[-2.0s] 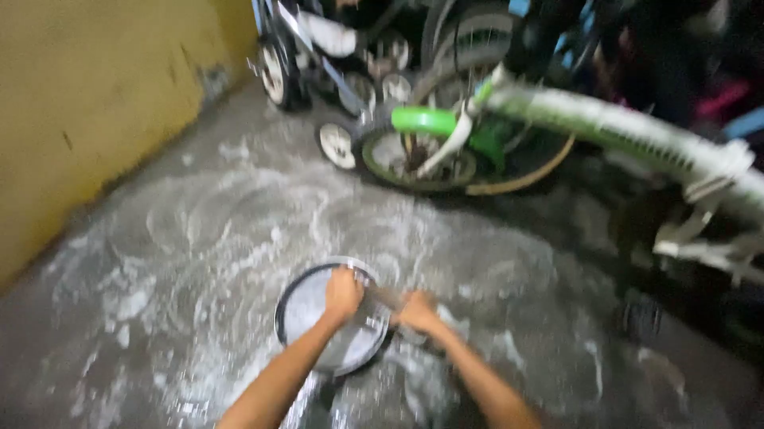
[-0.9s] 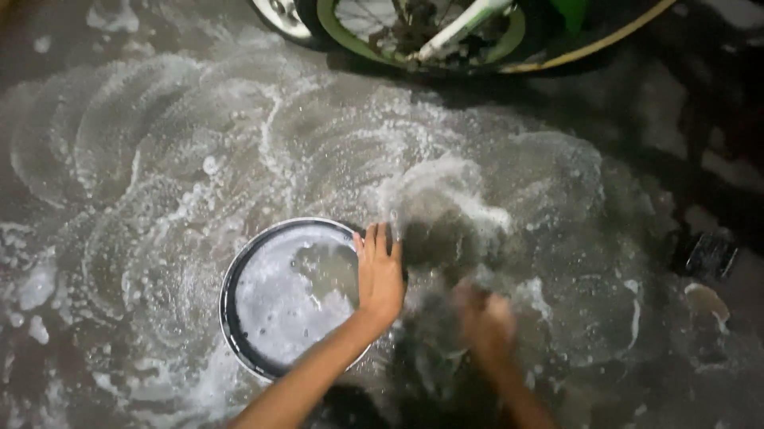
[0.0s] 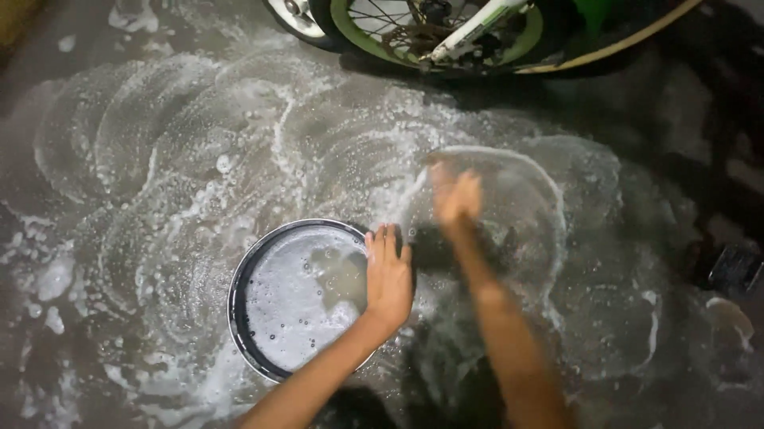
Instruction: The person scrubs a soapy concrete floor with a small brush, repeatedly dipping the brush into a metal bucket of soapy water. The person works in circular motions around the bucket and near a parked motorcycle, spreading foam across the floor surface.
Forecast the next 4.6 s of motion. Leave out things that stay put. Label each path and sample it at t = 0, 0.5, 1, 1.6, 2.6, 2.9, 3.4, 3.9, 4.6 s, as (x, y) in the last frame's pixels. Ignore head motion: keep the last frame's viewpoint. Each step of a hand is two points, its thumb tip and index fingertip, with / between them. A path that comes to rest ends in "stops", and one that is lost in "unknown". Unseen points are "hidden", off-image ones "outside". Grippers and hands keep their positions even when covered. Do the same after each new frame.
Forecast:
small brown scrub brush: (446, 181) (517, 195) (531, 223) (522, 212) (426, 287) (540, 255) (555, 320) (487, 356) (547, 314)
left hand: (403, 258)/(405, 249) (402, 257)/(405, 246) (405, 258)/(407, 250) (408, 261)/(409, 248) (410, 274)/(410, 252) (409, 270)/(410, 251) (408, 274)/(407, 251) (403, 265)/(406, 255) (406, 260)/(410, 257)
right hand: (443, 184)/(466, 172) (506, 188)/(511, 173) (523, 240)/(528, 212) (513, 228)/(520, 204) (421, 306)/(418, 292) (534, 249)/(537, 245) (545, 328)/(565, 320) (474, 344)/(468, 372) (535, 319)/(550, 301)

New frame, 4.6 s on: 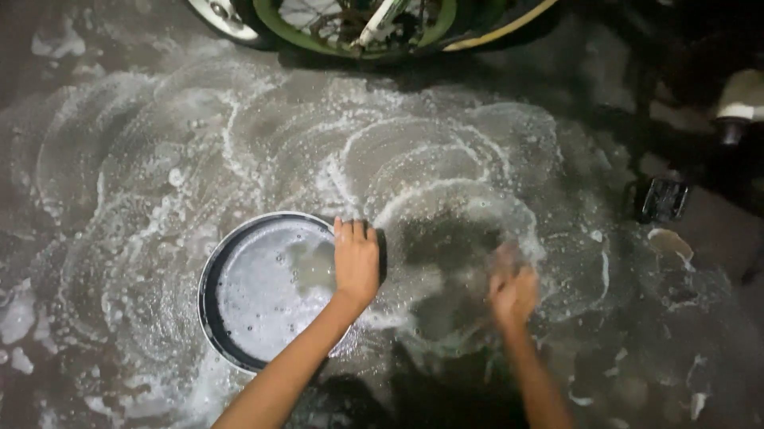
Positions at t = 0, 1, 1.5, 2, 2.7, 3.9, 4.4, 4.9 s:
small brown scrub brush: (507, 267) (398, 167) (474, 163) (513, 196) (521, 150) (445, 162) (355, 203) (370, 129)
left hand: (366, 241)/(369, 237) (371, 251)/(377, 249) (374, 247)/(378, 243) (373, 252)/(377, 250) (367, 257)/(376, 253) (382, 270)/(381, 252) (380, 262)/(380, 255) (378, 258)/(378, 253)
right hand: (498, 274)/(509, 254) (401, 176)/(396, 161) (463, 181)/(465, 165) (504, 209)/(511, 187) (501, 154)/(515, 136) (437, 176)/(448, 171) (364, 212)/(353, 206) (376, 135)/(376, 127)

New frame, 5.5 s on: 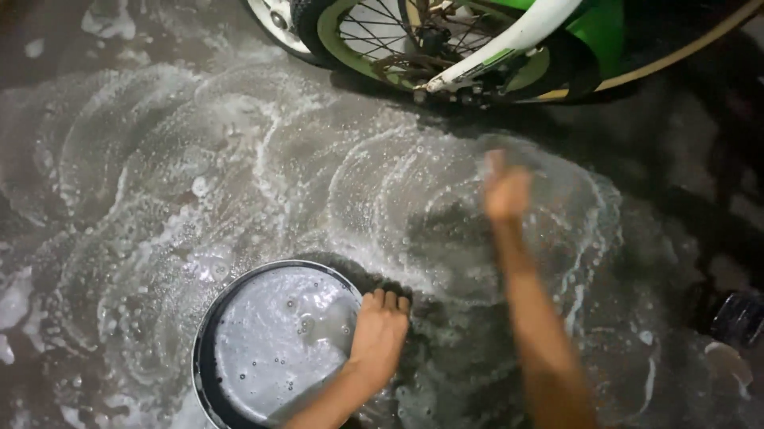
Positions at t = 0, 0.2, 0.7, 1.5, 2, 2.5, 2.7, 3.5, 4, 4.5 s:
small brown scrub brush: (499, 170) (425, 292) (420, 211) (418, 335) (438, 280) (523, 280) (409, 346) (499, 391) (445, 360) (545, 309)
left hand: (391, 319)/(398, 313) (394, 320)/(400, 311) (394, 314)/(400, 308) (397, 307)/(399, 304) (393, 305)/(397, 304) (390, 308)/(395, 306) (390, 308)/(395, 305) (393, 315)/(392, 307) (401, 315)/(401, 302) (434, 357)/(440, 332)
right hand: (503, 165)/(494, 177) (426, 284)/(442, 273) (421, 214)/(428, 219) (414, 345)/(417, 332) (442, 290)/(458, 288) (496, 291)/(511, 281) (395, 353)/(404, 329) (493, 379)/(494, 396) (453, 379)/(454, 361) (548, 322)/(557, 313)

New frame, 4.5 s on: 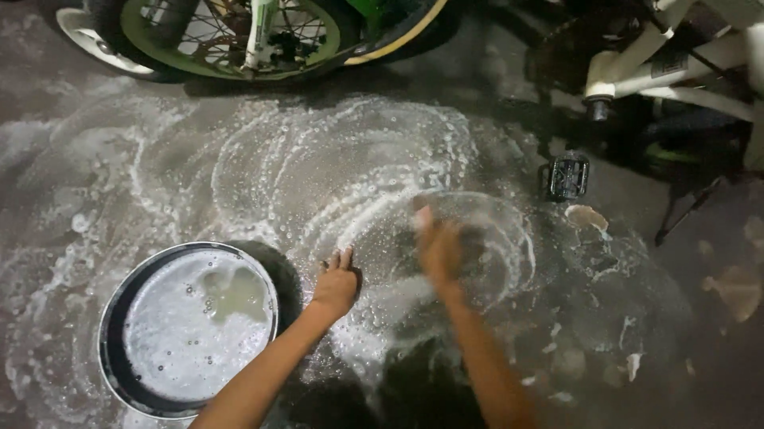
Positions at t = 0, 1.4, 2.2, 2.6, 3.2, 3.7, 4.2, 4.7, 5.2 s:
small brown scrub brush: (429, 223) (404, 195) (472, 150) (387, 111) (419, 116) (483, 147) (401, 216) (369, 243) (383, 224)
left hand: (352, 294)/(353, 274) (353, 289)/(369, 238) (347, 283)/(370, 238) (348, 280)/(373, 234) (352, 279)/(371, 233) (336, 287)/(366, 238) (339, 292)/(359, 247) (350, 288)/(349, 266) (307, 280)/(311, 278)
right hand: (433, 231)/(440, 223) (407, 203)/(409, 188) (464, 153)/(469, 136) (383, 121)/(380, 102) (422, 115)/(425, 124) (470, 154)/(476, 139) (401, 223)/(396, 208) (369, 258)/(363, 239) (376, 227)/(389, 227)

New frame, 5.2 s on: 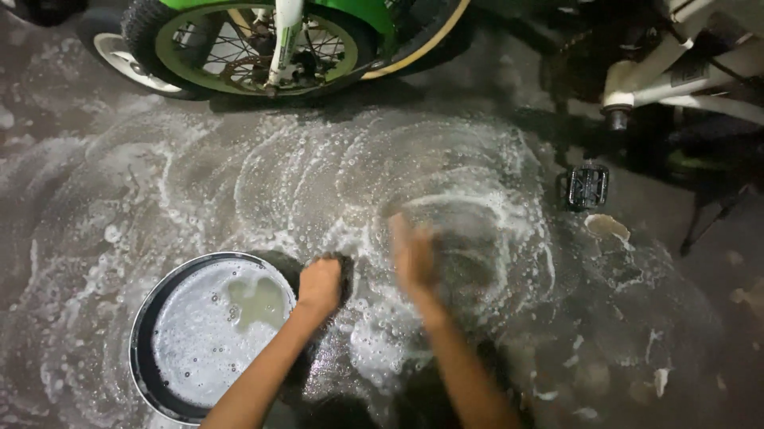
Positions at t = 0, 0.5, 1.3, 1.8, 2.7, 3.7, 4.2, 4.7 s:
small brown scrub brush: (402, 229) (467, 227) (395, 208) (485, 195) (353, 153) (378, 162) (366, 215) (370, 160)
left hand: (328, 285)/(331, 283) (320, 274)/(324, 260) (327, 266)/(328, 256) (329, 261)/(331, 253) (328, 257)/(329, 254) (329, 255)/(332, 250) (324, 260)/(330, 257) (321, 259)/(326, 260)
right hand: (396, 232)/(408, 232) (452, 231)/(457, 226) (395, 218)/(394, 201) (469, 199)/(475, 183) (348, 169)/(361, 151) (374, 177)/(374, 167) (368, 206)/(380, 219) (377, 157)/(383, 155)

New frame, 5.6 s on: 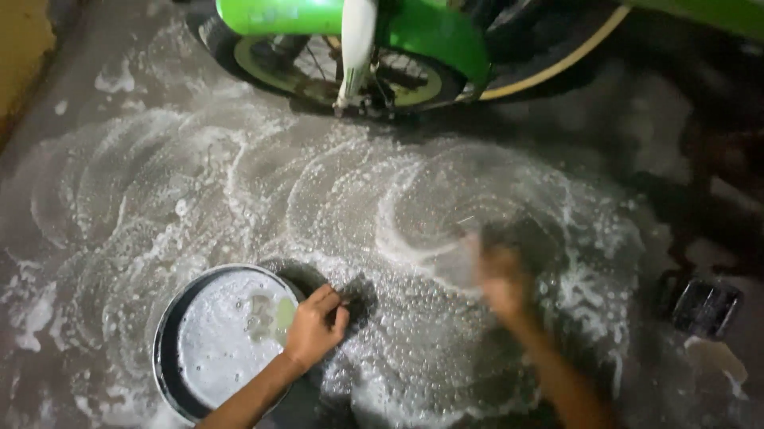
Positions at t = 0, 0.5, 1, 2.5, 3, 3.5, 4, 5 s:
small brown scrub brush: (487, 254) (428, 203) (528, 174) (484, 196) (507, 178) (521, 185) (536, 201) (608, 298)
left hand: (340, 308)/(346, 310) (337, 307)/(340, 309) (344, 311)/(339, 311) (487, 207)/(480, 192) (513, 191)/(520, 168) (525, 202)/(538, 181) (533, 211)/(528, 200) (613, 294)/(618, 288)
right hand: (499, 254)/(462, 228) (434, 202)/(443, 194) (521, 184)/(526, 173) (531, 362)/(537, 339) (550, 362)/(559, 339) (556, 363)/(572, 340) (560, 363)/(566, 345) (571, 368)/(566, 352)

